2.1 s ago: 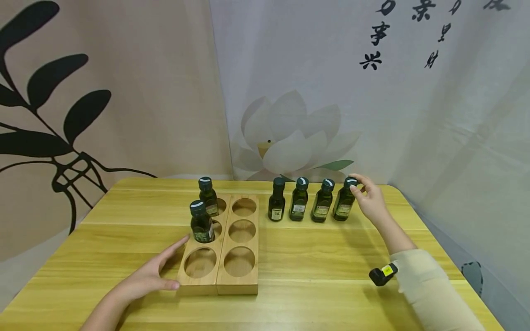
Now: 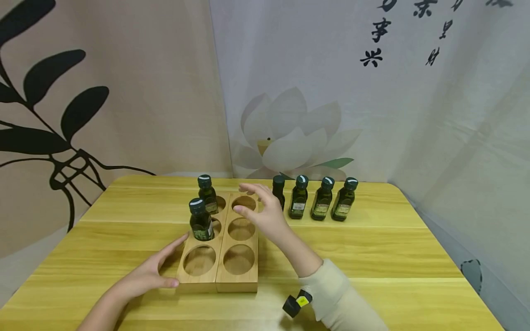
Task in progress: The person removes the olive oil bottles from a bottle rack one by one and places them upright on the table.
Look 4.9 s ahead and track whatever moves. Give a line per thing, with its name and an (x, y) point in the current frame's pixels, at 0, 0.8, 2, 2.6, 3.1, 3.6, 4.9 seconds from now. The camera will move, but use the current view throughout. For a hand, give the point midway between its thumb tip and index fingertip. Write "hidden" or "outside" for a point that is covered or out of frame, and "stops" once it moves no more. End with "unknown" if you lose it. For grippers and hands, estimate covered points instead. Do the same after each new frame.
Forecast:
dark green olive oil bottle: (200, 221) (200, 222) (212, 205) (242, 194) (268, 193) (278, 202) (278, 219)
right hand: (232, 196) (191, 201) (202, 180) (236, 168) (264, 167) (274, 178) (274, 192)

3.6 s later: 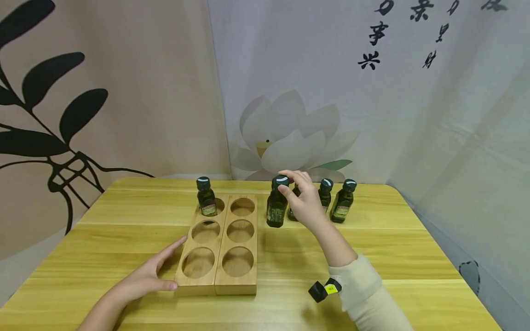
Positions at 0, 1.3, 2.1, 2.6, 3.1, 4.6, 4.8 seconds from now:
dark green olive oil bottle: (277, 203) (277, 221) stops
dark green olive oil bottle: (206, 198) (206, 198) (206, 198) (206, 198) (206, 199) (237, 174) (248, 172)
right hand: (273, 179) (273, 193) (221, 182) (202, 180) (195, 180) (227, 143) (240, 141)

